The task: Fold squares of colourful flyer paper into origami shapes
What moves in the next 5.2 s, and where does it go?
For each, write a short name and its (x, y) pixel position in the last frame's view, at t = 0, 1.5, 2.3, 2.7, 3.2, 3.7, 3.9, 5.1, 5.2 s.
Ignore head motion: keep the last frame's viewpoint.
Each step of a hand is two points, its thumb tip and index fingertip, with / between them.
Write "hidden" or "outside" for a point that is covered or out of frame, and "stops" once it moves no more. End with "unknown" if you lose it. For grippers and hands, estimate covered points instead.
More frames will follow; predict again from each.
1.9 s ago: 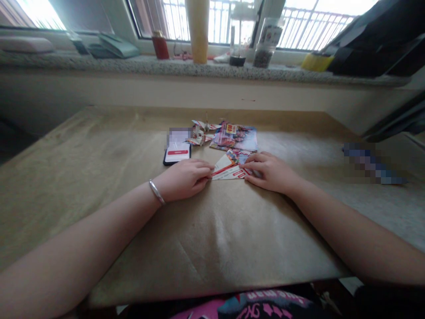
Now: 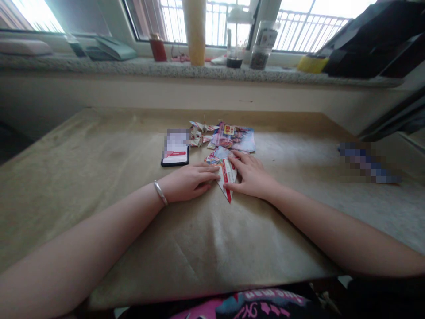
left hand: (210, 185)/(222, 178) (211, 188)/(220, 176) (212, 184)/(221, 165) (220, 183)/(227, 168) (216, 183)/(225, 173) (214, 181)/(215, 182) (213, 184)/(223, 178) (214, 190)/(228, 185) (214, 190)/(228, 186)
right hand: (224, 186)/(227, 158) (241, 173)/(233, 167) (231, 183)/(223, 167) (230, 182)/(223, 168) (231, 180)/(224, 166) (234, 176)/(228, 162) (235, 176)/(228, 164) (240, 173)/(236, 173) (239, 173)/(235, 173)

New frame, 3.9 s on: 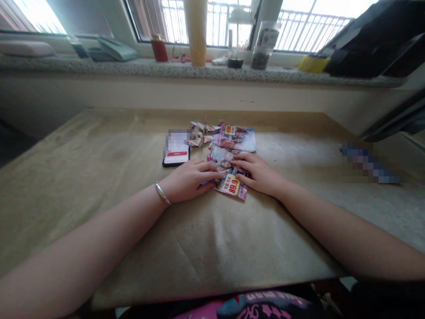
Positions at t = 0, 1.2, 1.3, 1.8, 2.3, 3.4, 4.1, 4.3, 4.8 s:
left hand: (214, 183)/(225, 178) (215, 190)/(229, 185) (215, 190)/(229, 186) (217, 189)/(228, 186) (217, 190)/(230, 186) (219, 191)/(232, 186) (219, 191)/(229, 181) (219, 192)/(230, 181) (219, 191)/(226, 180)
right hand: (236, 176)/(230, 164) (241, 173)/(237, 173) (240, 173)/(237, 173) (242, 180)/(237, 176) (238, 171)/(235, 172) (242, 163)/(237, 163) (242, 163)/(242, 151) (239, 163)/(243, 161) (238, 169)/(241, 167)

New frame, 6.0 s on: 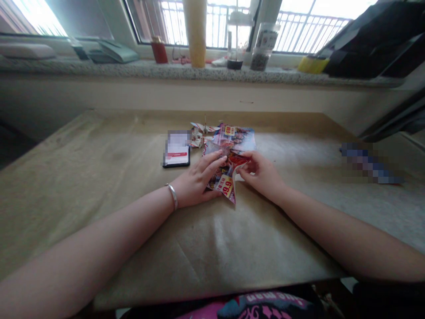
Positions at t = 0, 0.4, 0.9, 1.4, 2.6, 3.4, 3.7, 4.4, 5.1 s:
folded colourful flyer paper: (226, 172) (228, 167) (228, 170) (228, 173) (225, 166) (224, 161) stops
left hand: (222, 191)/(228, 161) (220, 182)/(219, 182) (215, 181)/(228, 166) (222, 184)/(227, 153) (225, 178)/(226, 159) (224, 172)/(221, 169) (224, 173)/(223, 172) (222, 173)/(221, 171) (222, 173)/(219, 171)
right hand: (238, 172)/(238, 159) (237, 168)/(239, 161) (236, 176)/(230, 169) (236, 174)/(233, 175) (236, 173)/(230, 169) (234, 172)/(231, 170) (233, 176)/(229, 171) (235, 174)/(232, 172) (238, 171)/(237, 169)

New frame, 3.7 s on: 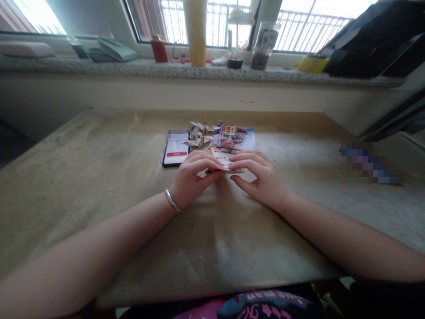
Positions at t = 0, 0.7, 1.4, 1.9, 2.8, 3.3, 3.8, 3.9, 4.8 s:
right hand: (233, 176)/(229, 170) (235, 173)/(232, 172) (238, 170)/(237, 168) (238, 170)/(238, 167) (236, 173)/(234, 176) (236, 173)/(233, 175) (234, 175)/(232, 177) stops

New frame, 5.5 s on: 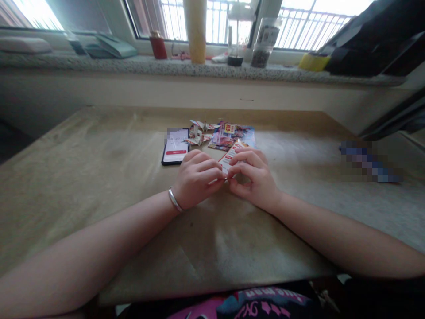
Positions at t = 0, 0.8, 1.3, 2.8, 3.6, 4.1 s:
left hand: (226, 176)/(222, 180) (226, 175)/(221, 179) (224, 174)/(218, 179) (222, 173)/(218, 174) (210, 164)/(211, 167) (207, 166)/(211, 168)
right hand: (231, 177)/(230, 178) (233, 175)/(230, 176) (235, 172)/(233, 175) (234, 171)/(234, 173) (237, 170)/(237, 173) (240, 166)/(236, 166)

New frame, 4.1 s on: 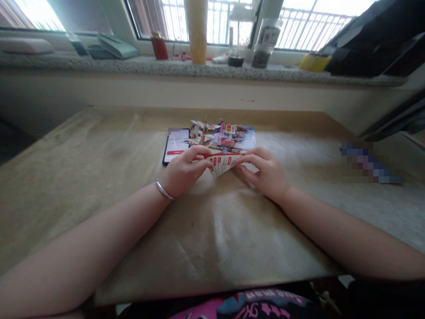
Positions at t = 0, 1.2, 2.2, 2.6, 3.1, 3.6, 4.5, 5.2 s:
folded colourful flyer paper: (224, 160) (223, 166) (222, 171) (223, 169) (224, 167) (224, 167) stops
left hand: (208, 164)/(212, 167) (214, 184)/(222, 169) (217, 192)/(226, 188) (219, 195)/(231, 187) (218, 195)/(230, 187) (219, 191)/(227, 187) (217, 192)/(231, 188) (220, 196)/(234, 190)
right hand: (240, 165)/(237, 165) (239, 179)/(237, 181) (236, 183)/(231, 183) (234, 178)/(232, 179) (240, 168)/(239, 169) (243, 165)/(241, 165) (245, 158)/(242, 158) (239, 162)/(242, 160)

